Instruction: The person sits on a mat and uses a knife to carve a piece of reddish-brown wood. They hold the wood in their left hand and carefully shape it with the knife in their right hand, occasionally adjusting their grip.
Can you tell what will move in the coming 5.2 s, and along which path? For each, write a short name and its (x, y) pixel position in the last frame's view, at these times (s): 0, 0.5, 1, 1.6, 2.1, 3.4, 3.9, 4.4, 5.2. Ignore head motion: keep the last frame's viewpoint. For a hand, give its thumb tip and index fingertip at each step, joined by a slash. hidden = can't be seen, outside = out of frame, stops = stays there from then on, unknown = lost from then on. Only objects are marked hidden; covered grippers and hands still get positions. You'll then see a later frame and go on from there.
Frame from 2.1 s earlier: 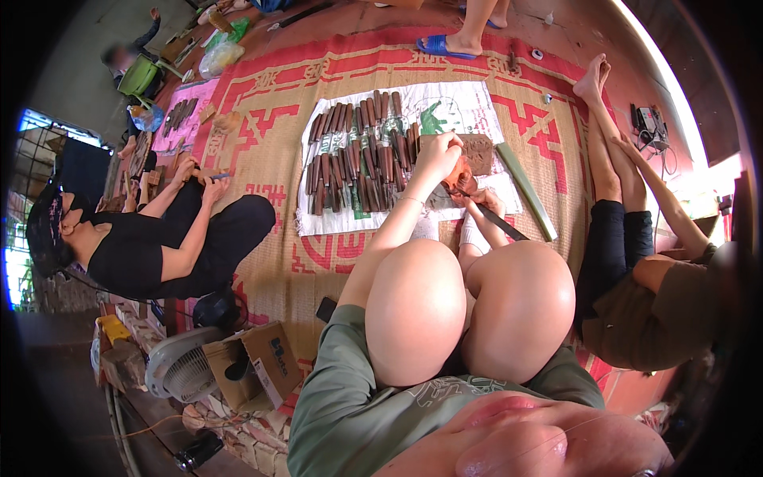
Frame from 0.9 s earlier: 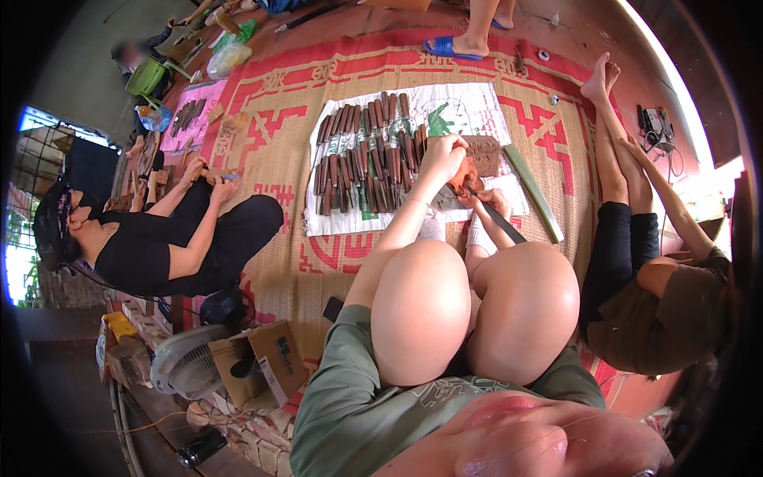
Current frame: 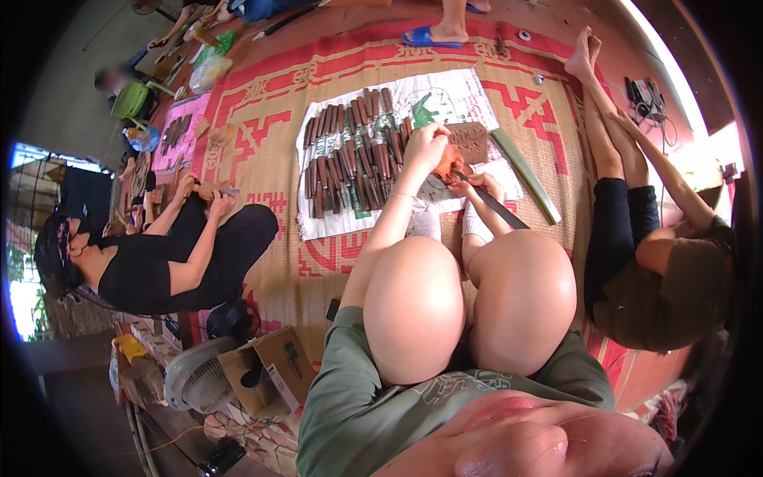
reddish-brown wood carving: (448, 162) (452, 165) (451, 163) (455, 163) (454, 168) (456, 165) (457, 161) (457, 167) (463, 169)
left hand: (442, 135)/(445, 133) (447, 137)/(450, 135) (446, 139)/(448, 136) (451, 137)/(452, 134) (448, 139)/(451, 138) (449, 138)/(453, 136) (451, 138)/(455, 135) (452, 139)/(455, 136) (465, 139)/(467, 136)

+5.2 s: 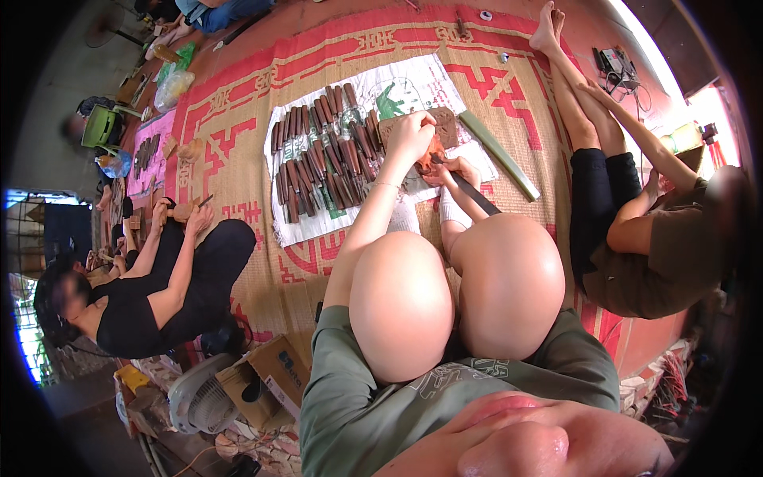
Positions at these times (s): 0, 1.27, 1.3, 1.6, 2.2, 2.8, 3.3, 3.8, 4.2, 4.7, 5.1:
left hand: (429, 126)/(431, 122) (427, 126)/(428, 124) (426, 125)/(427, 124) (418, 121)/(420, 119) (418, 118)/(422, 117) (420, 123)/(424, 120) (411, 122)/(416, 120) (420, 123)/(425, 121) stops

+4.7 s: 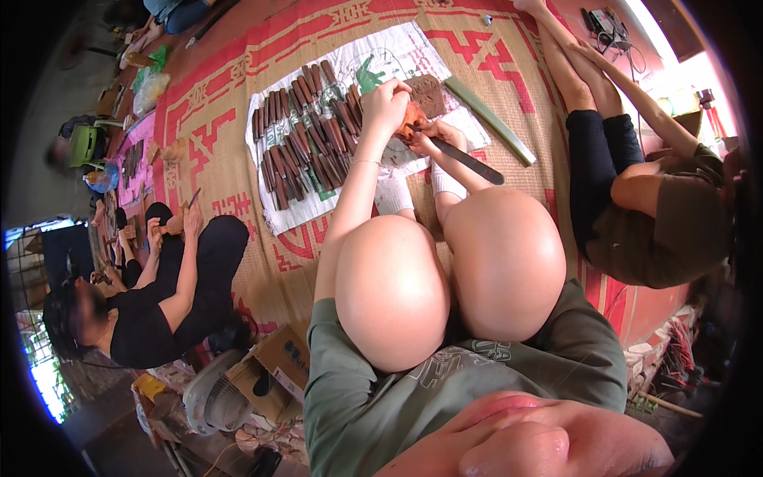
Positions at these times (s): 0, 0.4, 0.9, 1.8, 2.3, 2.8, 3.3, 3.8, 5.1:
long dark carving knife: (465, 159) (461, 162) (471, 157) (476, 155) (478, 148) (473, 149) (475, 143) (463, 127) (430, 139)
reddish-brown wood carving: (411, 122) (409, 124) (417, 128) (417, 128) (418, 130) (413, 128) (396, 129) (401, 134) (412, 135)
left hand: (402, 93)/(407, 91) (401, 96)/(405, 93) (412, 97)/(416, 96) (411, 96)/(414, 96) (413, 98)/(415, 95) (403, 100)/(406, 96) (391, 126)/(370, 102) (386, 121)/(361, 107) (403, 103)/(397, 102)
right hand: (418, 136)/(422, 138) (421, 140)/(427, 140) (427, 140)/(431, 139) (436, 140)/(440, 139) (433, 139)/(437, 137) (436, 143)/(437, 139) (431, 141)/(433, 139) (432, 154)/(438, 150) (429, 164)/(449, 170)

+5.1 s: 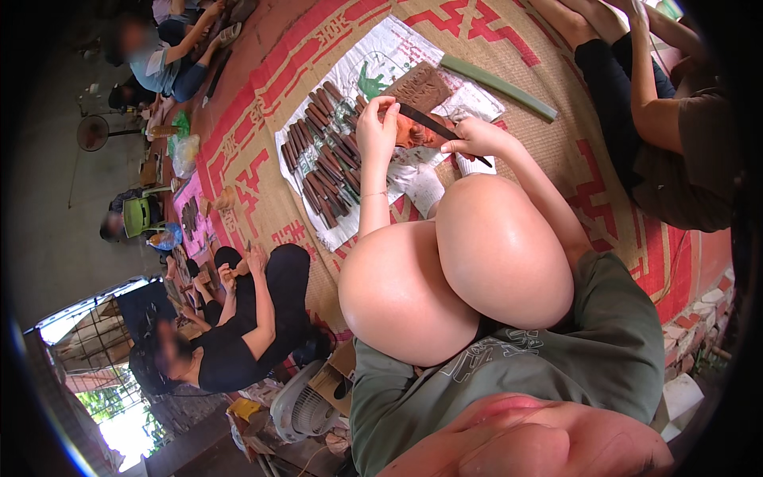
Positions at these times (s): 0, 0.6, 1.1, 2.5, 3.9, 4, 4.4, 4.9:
long dark carving knife: (436, 128) (441, 101) (458, 90) (452, 87) (449, 82) (459, 86) (458, 86) (454, 90)
right hand: (442, 153)/(466, 151) (479, 98)/(477, 99) (455, 96)/(450, 93) (419, 110)/(423, 110) (412, 107)/(415, 110) (421, 103)/(424, 108) (423, 105)/(425, 111) (418, 106)/(418, 113)

